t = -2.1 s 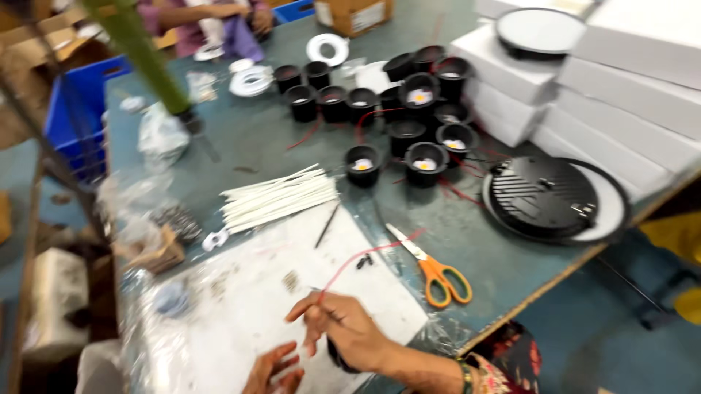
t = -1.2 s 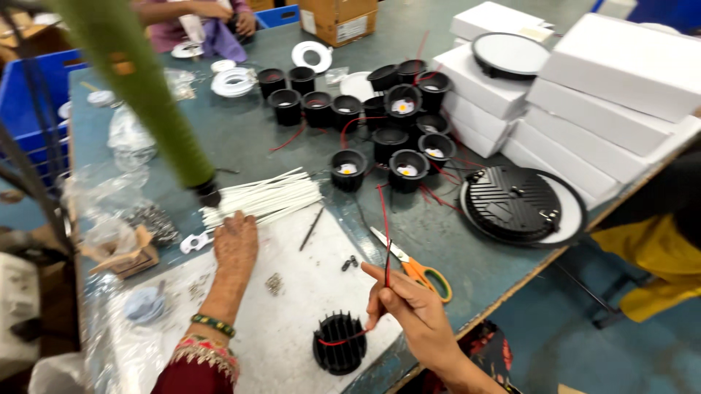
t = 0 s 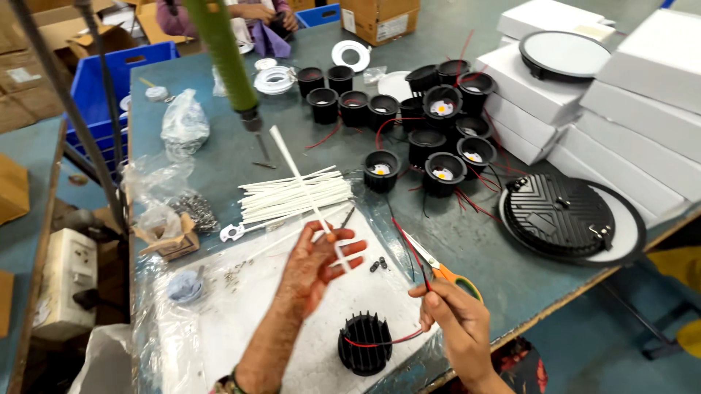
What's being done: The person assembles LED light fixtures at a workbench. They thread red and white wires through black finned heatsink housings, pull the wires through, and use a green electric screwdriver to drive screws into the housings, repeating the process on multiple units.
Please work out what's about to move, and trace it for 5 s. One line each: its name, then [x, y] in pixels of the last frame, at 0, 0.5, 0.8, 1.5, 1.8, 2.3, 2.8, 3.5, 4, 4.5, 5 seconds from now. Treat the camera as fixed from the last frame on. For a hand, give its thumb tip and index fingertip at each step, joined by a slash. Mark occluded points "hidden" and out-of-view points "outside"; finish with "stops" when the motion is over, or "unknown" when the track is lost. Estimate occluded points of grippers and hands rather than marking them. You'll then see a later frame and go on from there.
black finned LED housing with wires: [365, 344] [337, 357] [330, 360] [329, 347] [334, 353] [327, 373] outside [323, 370] [325, 349] [300, 338] [307, 357]
white sleeve tube: [311, 200] [235, 241] [220, 245] [259, 232] [289, 228] [165, 250] [322, 262] [377, 247] [397, 271] [324, 268] [347, 297]
left hand: [328, 232]/[328, 227] [265, 255]/[265, 247] [254, 260]/[257, 250] [297, 260]/[299, 249] [339, 291]/[342, 278] [315, 314]/[324, 311] [290, 349]/[300, 336] [320, 321]/[323, 312] [320, 307]/[324, 299] [283, 325]/[292, 315] [294, 346]/[293, 339]
right hand: [434, 297]/[417, 294] [392, 339]/[388, 330] [385, 341]/[381, 333] [369, 321]/[365, 313] [368, 312]/[364, 301] [332, 353]/[326, 344] [301, 355]/[297, 330] [322, 334]/[323, 324] [336, 317]/[333, 279] [277, 307]/[274, 297] [287, 336]/[291, 324]

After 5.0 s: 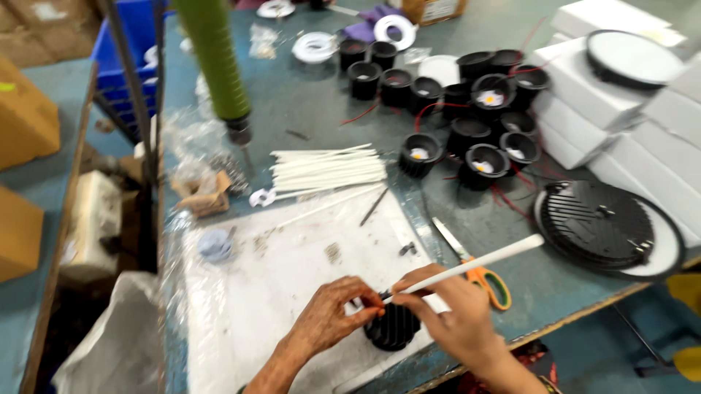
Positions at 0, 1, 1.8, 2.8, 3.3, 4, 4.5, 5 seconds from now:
black finned LED housing with wires: [392, 324] [398, 325] [409, 368] [428, 359] [393, 339] [385, 307] [382, 312] [377, 318]
white sleeve tube: [468, 266] [391, 236] [408, 279] [425, 339] [385, 324] [388, 280] [381, 285] [371, 285]
left hand: [379, 312]/[376, 305] [380, 315]/[381, 287] [432, 277]/[432, 237] [434, 335]/[439, 324] [384, 320]/[391, 309] [404, 275]/[402, 255] [396, 280]/[391, 260] [386, 281]/[381, 264]
right hand: [396, 298]/[403, 286] [384, 289]/[396, 284] [380, 342]/[408, 328] [403, 355]/[402, 340] [368, 343]/[377, 321] [389, 301]/[377, 289] [371, 305]/[371, 290] [370, 305]/[371, 280]

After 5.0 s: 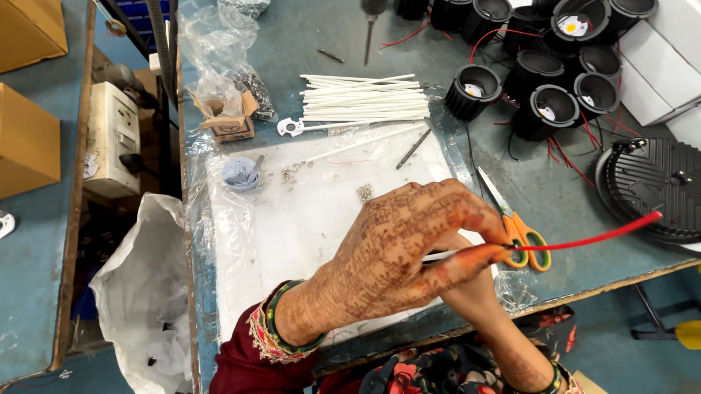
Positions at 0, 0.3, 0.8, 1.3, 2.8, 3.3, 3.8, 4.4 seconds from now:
black finned LED housing with wires: [451, 297] [459, 310] [482, 310] [468, 286] [484, 260] outside [634, 284] [604, 283]
white sleeve tube: [440, 256] [493, 270] [564, 288] [535, 274] [506, 216] [629, 206] [560, 234] [500, 233]
left hand: [497, 269]/[491, 246] [615, 284]/[601, 260] outside [561, 258]/[571, 212] [485, 275]/[467, 233] [495, 273]/[491, 256] [618, 337]/[672, 315] [597, 309]/[632, 276]
right hand: [420, 270]/[425, 243] [463, 305]/[504, 286] [459, 333]/[489, 289] [448, 307]/[478, 279] [465, 284]/[494, 249] outside [681, 288]/[626, 258] [636, 287]/[587, 265]

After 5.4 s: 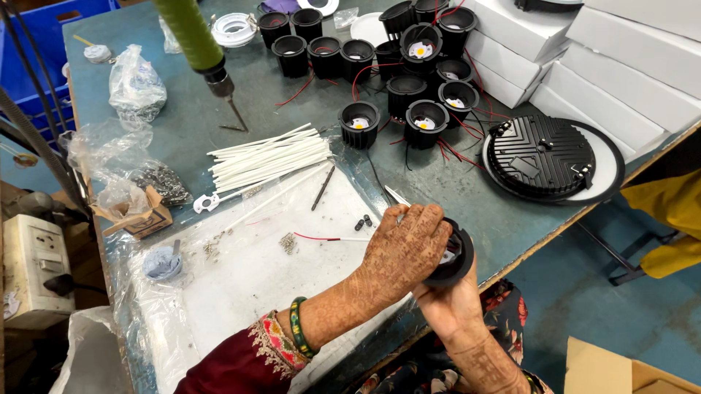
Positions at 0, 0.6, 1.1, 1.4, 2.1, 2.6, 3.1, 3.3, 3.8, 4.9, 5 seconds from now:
black finned LED housing with wires: [446, 253] [433, 242] [430, 250] [429, 251] [431, 250] [434, 253] [438, 256] [436, 257] [430, 260] [497, 252] [497, 253]
white sleeve tube: [355, 240] [344, 236] [347, 240] [345, 239] [343, 241] [342, 243] [343, 249] [341, 251] [332, 268] [402, 243] [401, 244]
left hand: [435, 248]/[441, 228] [406, 263]/[417, 230] [414, 272]/[410, 240] [426, 291]/[413, 237] [431, 286]/[414, 236] [437, 294]/[424, 237] [445, 299]/[436, 241] [441, 300]/[436, 244] [432, 306]/[433, 254] [308, 268]/[302, 239] [308, 269]/[305, 246]
right hand: [464, 241]/[437, 234] [462, 233]/[429, 229] [464, 240]/[429, 233] [465, 241]/[429, 232] [463, 237]/[428, 230] [467, 239]/[429, 231] [456, 244]/[427, 235] [455, 246]/[424, 239] [450, 248]/[420, 242] [502, 238]/[462, 230] [502, 239]/[462, 229]

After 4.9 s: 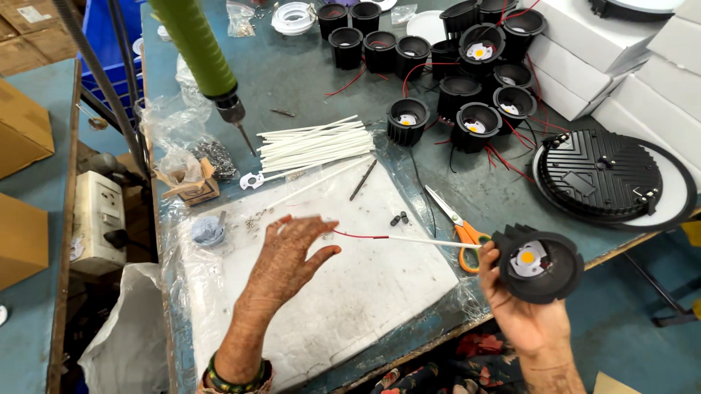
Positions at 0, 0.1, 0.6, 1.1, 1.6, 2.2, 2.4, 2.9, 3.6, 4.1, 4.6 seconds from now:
black finned LED housing with wires: [537, 264] [537, 265] [522, 269] [512, 284] [490, 303] [479, 296] [504, 292] [369, 288] [364, 231] [358, 216] [388, 240]
white sleeve tube: [435, 242] [434, 242] [417, 250] [422, 256] [394, 274] [386, 273] [403, 266] [386, 249] [364, 192] [360, 182] [384, 203]
left hand: [340, 251]/[338, 223] [340, 253]/[339, 231] [334, 253]/[333, 246] [359, 279]/[361, 241] [475, 362]/[496, 300] [472, 319]/[489, 300] [464, 358]/[485, 335] [342, 274]/[344, 239] [370, 242]/[361, 211] [365, 222]/[360, 202] [378, 208]/[378, 204]
right hand: [544, 250]/[501, 236] [545, 251]/[502, 236] [531, 258]/[483, 243] [527, 272]/[485, 255] [516, 294]/[476, 280] [496, 289]/[467, 280] [517, 271]/[478, 264] [369, 319]/[370, 283] [368, 258]/[358, 223] [360, 246]/[359, 211] [385, 268]/[386, 233]

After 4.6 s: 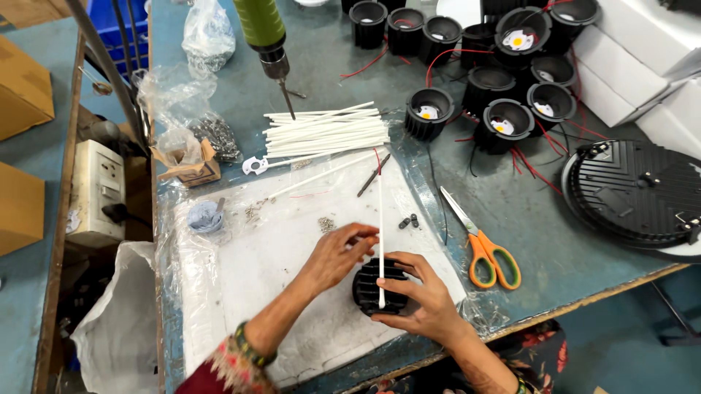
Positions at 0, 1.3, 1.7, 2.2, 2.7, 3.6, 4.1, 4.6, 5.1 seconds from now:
black finned LED housing with wires: [381, 288] [383, 311] [351, 283] [350, 273] [356, 272] [334, 257] [315, 251] [301, 247] [300, 257]
white sleeve tube: [381, 241] [385, 266] [351, 243] [348, 228] [352, 216] [343, 211] [323, 204] [302, 201] [299, 210]
small black plastic clip: [404, 223] [352, 223] [332, 278] [351, 290] [361, 283] hidden hidden hidden hidden
left hand: [374, 241]/[377, 233] [364, 240]/[367, 231] [322, 288]/[328, 272] [336, 295]/[342, 279] [349, 294]/[356, 282] [328, 283]/[333, 272] [315, 278]/[317, 266] [304, 276]/[305, 263] [302, 284]/[304, 272]
right hand: [375, 320]/[379, 282] [373, 343]/[380, 304] [343, 314]/[346, 274] [343, 305]/[345, 264] [348, 305]/[352, 265] [332, 290]/[334, 253] [360, 206]/[359, 195] [295, 219]/[296, 213] [293, 223]/[296, 219]

